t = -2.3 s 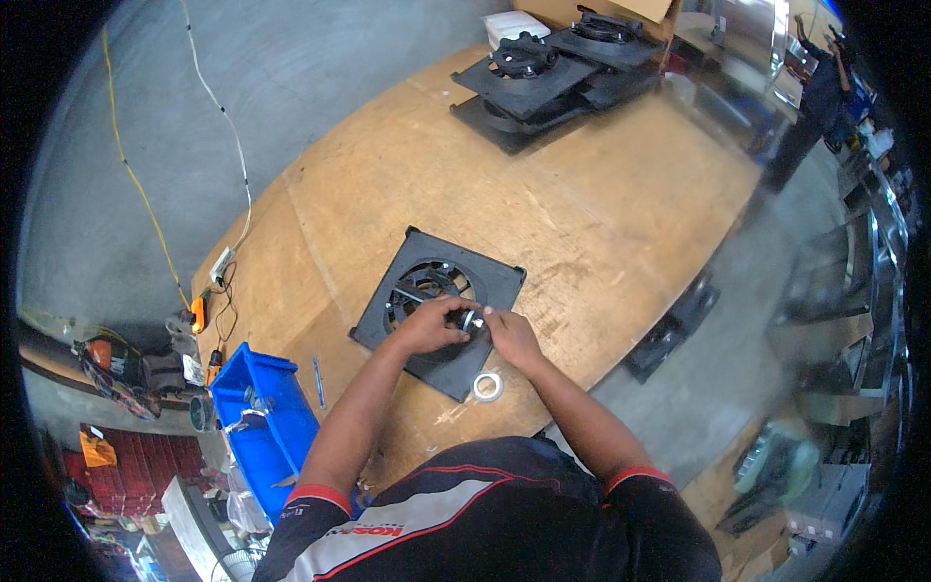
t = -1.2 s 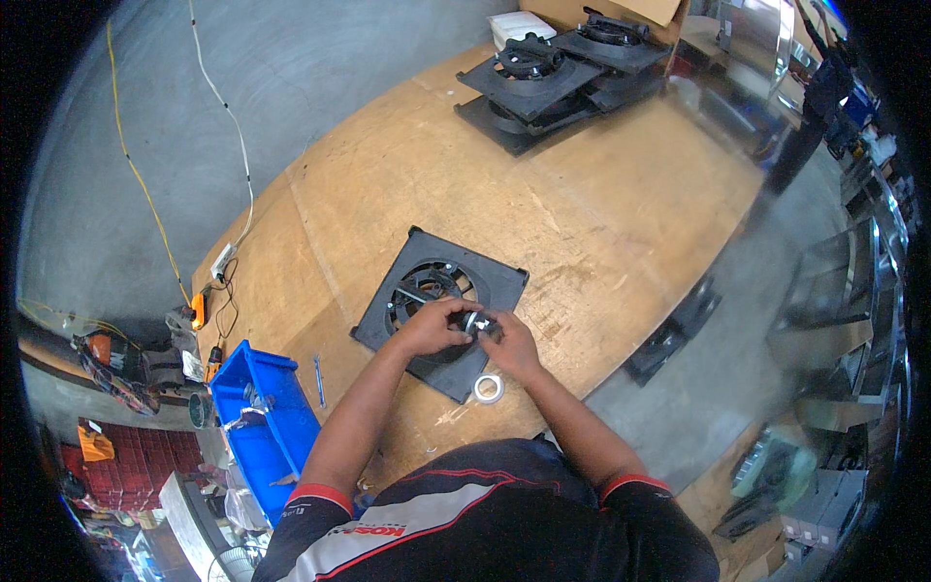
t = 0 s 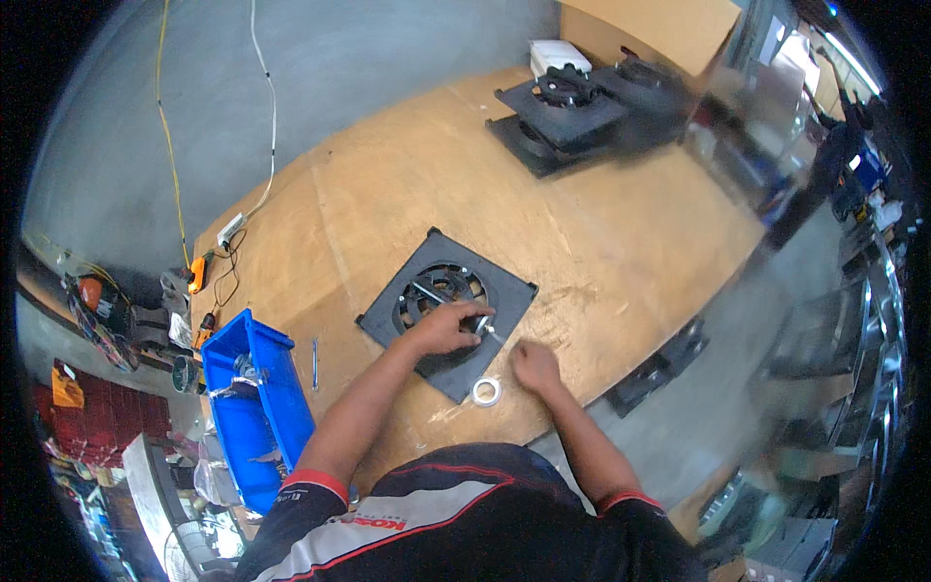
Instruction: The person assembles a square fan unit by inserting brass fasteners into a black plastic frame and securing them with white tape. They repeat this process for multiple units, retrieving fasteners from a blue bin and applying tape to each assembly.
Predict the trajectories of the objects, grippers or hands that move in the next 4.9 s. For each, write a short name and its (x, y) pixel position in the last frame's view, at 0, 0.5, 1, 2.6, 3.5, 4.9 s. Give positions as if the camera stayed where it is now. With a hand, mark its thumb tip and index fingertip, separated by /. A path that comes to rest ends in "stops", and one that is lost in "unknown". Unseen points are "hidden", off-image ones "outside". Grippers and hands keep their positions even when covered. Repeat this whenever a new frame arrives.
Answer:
strip of white tape: (500, 340) (525, 340) (394, 414) hidden hidden hidden
left hand: (476, 342)/(492, 312) (482, 338)/(485, 302) (387, 428)/(394, 425) (300, 415)/(299, 406) (286, 417)/(283, 412) (272, 433)/(271, 429)
right hand: (512, 349)/(518, 353) (512, 362)/(519, 365) (396, 435)/(412, 431) (450, 405)/(449, 394) (518, 321)/(523, 315) (527, 309)/(522, 318)

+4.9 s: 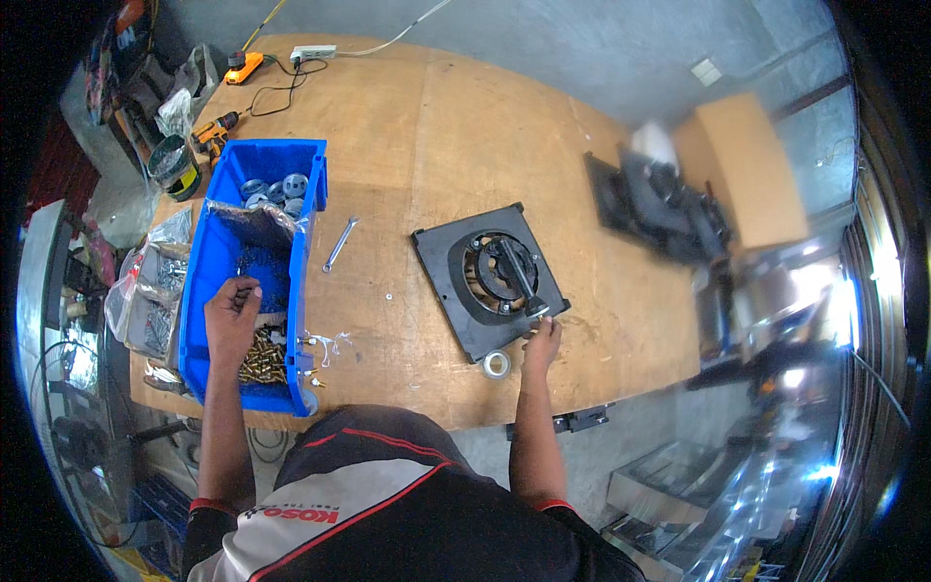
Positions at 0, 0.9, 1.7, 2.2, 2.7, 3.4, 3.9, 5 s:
roll of white tape: (496, 365) (494, 378) (539, 391) (544, 358) (534, 313) (523, 315) (521, 317) (510, 321)
left hand: (255, 291)/(255, 286) (443, 420)/(454, 373) (532, 407)/(554, 368) (542, 361)/(540, 352) (519, 318)/(519, 311) (512, 324)/(517, 318) stops
right hand: (550, 317)/(536, 321) (483, 405)/(504, 355) (526, 414)/(556, 373) (536, 367)/(552, 339) (527, 322)/(542, 302) (519, 321)/(534, 300) (517, 320)/(535, 301) (508, 325)/(512, 320)

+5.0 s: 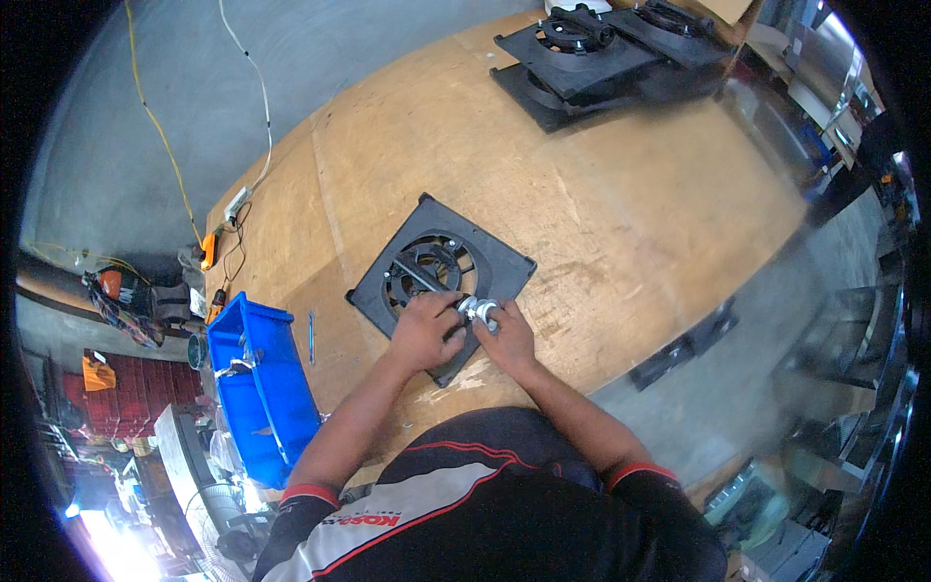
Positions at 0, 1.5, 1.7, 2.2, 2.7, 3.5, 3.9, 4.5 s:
roll of white tape: (487, 314) (480, 330) (480, 333) (484, 340) (481, 347) (472, 347) (477, 343) (490, 327)
left hand: (459, 335)/(459, 318) (471, 322)/(475, 307) (466, 323)/(475, 310) (465, 322)/(480, 314) (476, 323)/(478, 312) (473, 324)/(475, 314) (462, 327)/(477, 315) (474, 336)/(488, 313)
right hand: (477, 324)/(486, 314) (465, 336)/(475, 328) (466, 341)/(474, 333) (476, 352)/(476, 347) (473, 361)/(480, 354) (466, 362)/(476, 351) (470, 359)/(469, 355) (481, 353)/(485, 337)

